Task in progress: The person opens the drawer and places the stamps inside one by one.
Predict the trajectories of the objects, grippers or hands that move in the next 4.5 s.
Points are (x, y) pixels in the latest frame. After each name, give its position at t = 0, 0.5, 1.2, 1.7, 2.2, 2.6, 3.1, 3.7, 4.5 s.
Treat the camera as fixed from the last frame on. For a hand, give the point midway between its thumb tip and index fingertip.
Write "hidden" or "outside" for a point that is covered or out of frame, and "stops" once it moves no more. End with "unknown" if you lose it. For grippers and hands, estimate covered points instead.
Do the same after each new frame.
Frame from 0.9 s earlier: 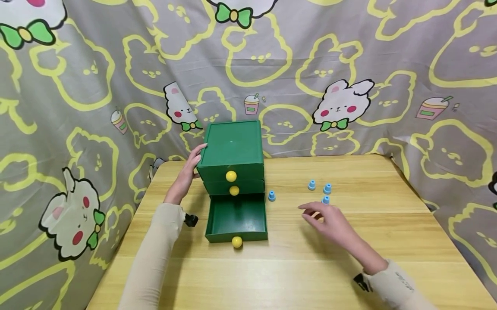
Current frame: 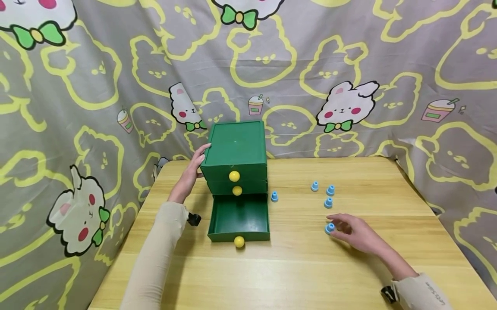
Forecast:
small blue stamp: (330, 228) (330, 228) (328, 228) (319, 224) (305, 220) (291, 214) (269, 205) (252, 202) (239, 204)
right hand: (330, 227) (329, 233) (327, 232) (319, 228) (306, 224) (291, 217) (268, 208) (251, 206) (238, 208)

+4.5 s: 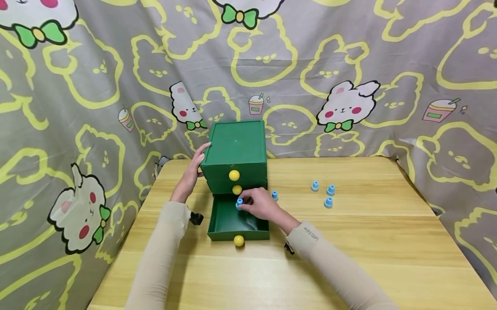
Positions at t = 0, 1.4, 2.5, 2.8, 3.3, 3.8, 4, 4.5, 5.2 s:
small blue stamp: (239, 203) (232, 211) stops
right hand: (238, 207) (230, 214) (231, 213) (231, 213) (232, 213) (236, 209) (239, 208) (254, 202) (319, 193)

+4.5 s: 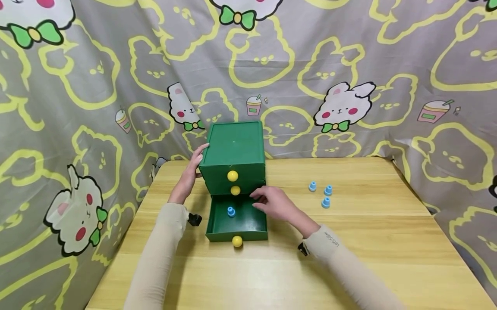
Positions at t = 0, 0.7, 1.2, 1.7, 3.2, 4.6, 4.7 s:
small blue stamp: (326, 202) (326, 202) (326, 202) (325, 202) (313, 198) (278, 194) (274, 194)
right hand: (252, 203) (317, 193) (332, 200) (329, 201) (315, 199) (277, 196) (273, 196)

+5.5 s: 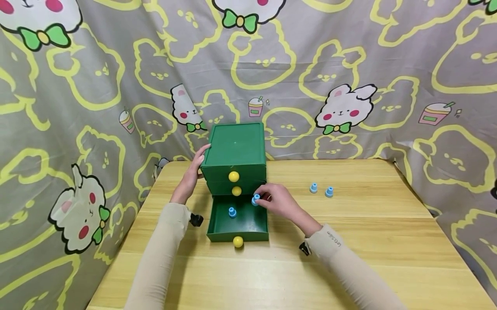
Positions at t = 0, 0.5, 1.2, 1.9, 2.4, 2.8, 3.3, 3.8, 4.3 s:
small blue stamp: (256, 199) (255, 200) (248, 206) (243, 211) stops
right hand: (255, 201) (254, 203) (248, 208) (242, 213) stops

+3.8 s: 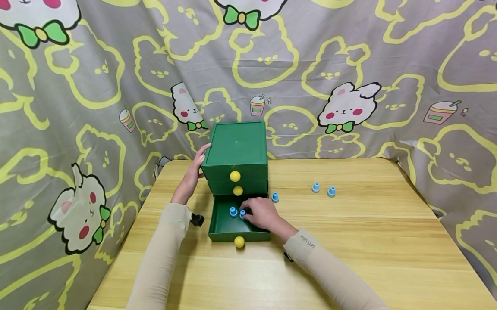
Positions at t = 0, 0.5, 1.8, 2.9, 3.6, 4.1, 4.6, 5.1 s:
right hand: (241, 215) (241, 215) (272, 192) (273, 195) (274, 195) (276, 193) (275, 197) (266, 200)

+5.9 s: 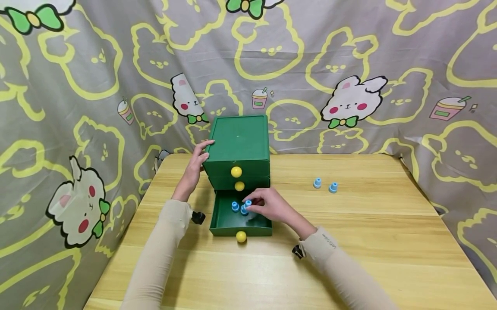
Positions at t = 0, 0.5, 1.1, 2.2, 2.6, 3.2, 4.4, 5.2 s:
small blue stamp: (248, 205) (238, 211) (235, 216) stops
right hand: (246, 207) (236, 214) (232, 219) (232, 220) (232, 220) (232, 220) (278, 193) (311, 173)

